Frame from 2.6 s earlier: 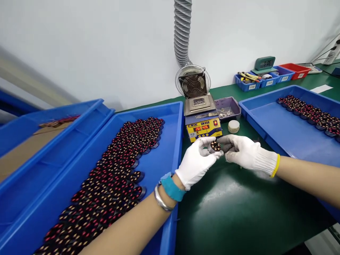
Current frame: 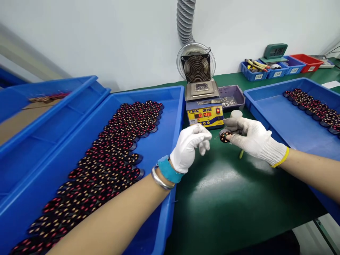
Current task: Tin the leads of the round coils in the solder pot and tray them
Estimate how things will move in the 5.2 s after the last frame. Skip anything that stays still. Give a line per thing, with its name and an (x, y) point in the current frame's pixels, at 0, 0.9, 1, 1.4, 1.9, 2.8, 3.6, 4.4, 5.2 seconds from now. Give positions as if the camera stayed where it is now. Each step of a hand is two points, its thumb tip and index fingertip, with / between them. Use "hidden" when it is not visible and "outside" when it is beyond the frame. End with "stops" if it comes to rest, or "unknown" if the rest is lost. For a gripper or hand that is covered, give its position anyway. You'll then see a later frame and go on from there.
round black coil with copper windings: (225, 137) (224, 132) (225, 130) (224, 131) (230, 125) (199, 75) (192, 87) (200, 83) (202, 90)
left hand: (214, 136)/(210, 141) (233, 151)/(226, 150) (235, 153)/(221, 156) (220, 131)/(217, 141) (216, 128)/(215, 141) (228, 147)/(220, 156) (204, 119)/(202, 115) (214, 126)/(215, 125) (216, 127)/(215, 123)
right hand: (226, 137)/(222, 123) (225, 130)/(223, 120) (226, 129)/(224, 119) (223, 134)/(222, 119) (230, 127)/(230, 112) (203, 83)/(199, 75) (191, 88)/(193, 77) (201, 85)/(201, 82) (202, 89)/(200, 89)

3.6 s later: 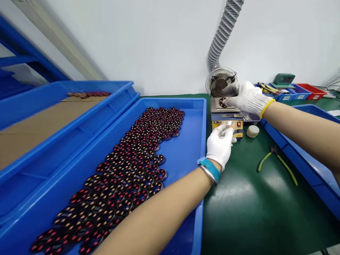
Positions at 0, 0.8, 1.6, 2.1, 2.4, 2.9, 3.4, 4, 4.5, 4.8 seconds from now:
round black coil with copper windings: (224, 102) (228, 99) (231, 105) (239, 126) (243, 137) (235, 134) (233, 132) (238, 137) (249, 167) (247, 163)
left hand: (233, 129)/(228, 126) (240, 136)/(239, 136) (242, 137)/(238, 134) (237, 133)/(240, 136) (252, 147)/(246, 133) (247, 141)/(234, 133) (244, 139)/(231, 131) (249, 145)/(238, 133) (260, 153)/(256, 162) (253, 160)/(255, 152)
right hand: (224, 103)/(225, 94) (228, 101)/(228, 99) (231, 104)/(229, 104) (239, 126)/(234, 122) (244, 133)/(237, 125) (245, 141)/(242, 134) (249, 139)/(248, 141) (248, 140)/(246, 139) unknown

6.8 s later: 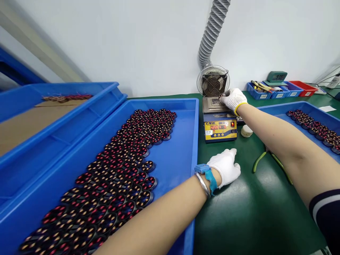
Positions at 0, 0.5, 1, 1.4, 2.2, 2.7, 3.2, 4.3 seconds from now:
round black coil with copper windings: (223, 98) (223, 96) (233, 87) (318, 136) hidden hidden hidden hidden
round black coil with red windings: (150, 182) (150, 182) (150, 182) hidden hidden (148, 200) (143, 196) (228, 156)
left hand: (239, 166)/(235, 150) (240, 166)/(235, 150) (240, 164)/(235, 149) (241, 160)/(231, 146) (250, 151)/(238, 139) (162, 229)/(155, 188) (158, 207)/(150, 189) (244, 156)/(235, 153)
right hand: (221, 99)/(223, 98) (221, 97)/(223, 97) (236, 87)/(233, 90) (316, 137)/(308, 135) (313, 149)/(309, 140) (240, 193)/(232, 187) (242, 186)/(234, 180) (239, 162)/(233, 149)

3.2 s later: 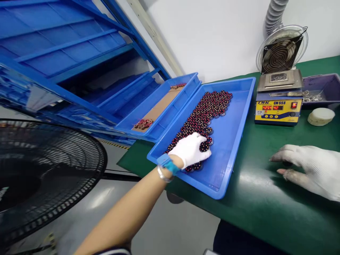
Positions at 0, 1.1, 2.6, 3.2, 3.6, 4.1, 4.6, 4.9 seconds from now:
round black coil with red windings: (204, 146) (283, 137) (298, 130) (293, 133) (292, 135) (294, 128) (297, 61) (285, 58)
left hand: (210, 153)/(207, 141) (293, 137)/(283, 134) (292, 157)/(280, 162) (294, 130)/(282, 137) (290, 133)/(276, 144) (290, 129)/(283, 137) (301, 153)/(288, 157) (301, 159)/(286, 162)
right hand: (282, 169)/(274, 161) (284, 143)/(282, 129) (302, 133)/(298, 122) (294, 133)/(291, 121) (295, 137)/(292, 122) (298, 132)/(298, 117) (295, 65)/(296, 56) (283, 64)/(285, 57)

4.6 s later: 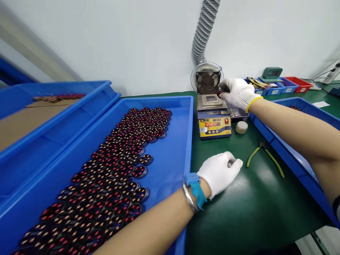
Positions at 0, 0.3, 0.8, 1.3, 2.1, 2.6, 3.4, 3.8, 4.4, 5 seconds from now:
round black coil with red windings: (222, 91) (213, 88) (211, 92) (215, 84) (212, 88) (213, 130) (218, 93) stops
left hand: (242, 162)/(235, 168) (243, 167)/(235, 173) (243, 169)/(236, 172) (244, 166)/(238, 160) (243, 165)/(238, 160) (222, 135)/(218, 131) (229, 145)/(229, 146) (233, 148)/(230, 149) (234, 150)/(231, 150) (234, 151)/(231, 150)
right hand: (222, 95)/(221, 88) (214, 92)/(214, 87) (211, 96)/(211, 90) (214, 89)/(216, 84) (214, 94)/(213, 89) (215, 127)/(212, 114) (216, 95)/(218, 94) stops

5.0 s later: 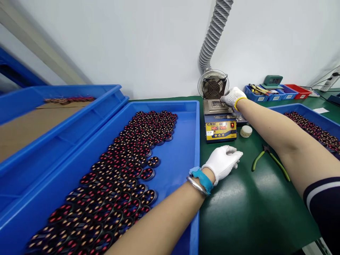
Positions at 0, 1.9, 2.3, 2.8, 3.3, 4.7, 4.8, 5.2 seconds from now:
round black coil with red and copper windings: (154, 161) hidden (182, 161) (204, 162) (237, 165) (247, 153) (248, 157) (249, 151)
left hand: (242, 154)/(238, 153) (188, 160)/(180, 159) (187, 170)/(181, 155) (231, 154)/(224, 147) (237, 161)/(237, 151) (243, 159)/(233, 155) (241, 152)/(233, 154) (243, 159)/(231, 158)
right hand: (222, 99)/(225, 100) (237, 203)/(233, 195) (241, 188)/(234, 184) (243, 170)/(235, 147) (246, 162)/(244, 159) (246, 158)/(239, 144) (246, 159)/(238, 145) (246, 156)/(239, 142)

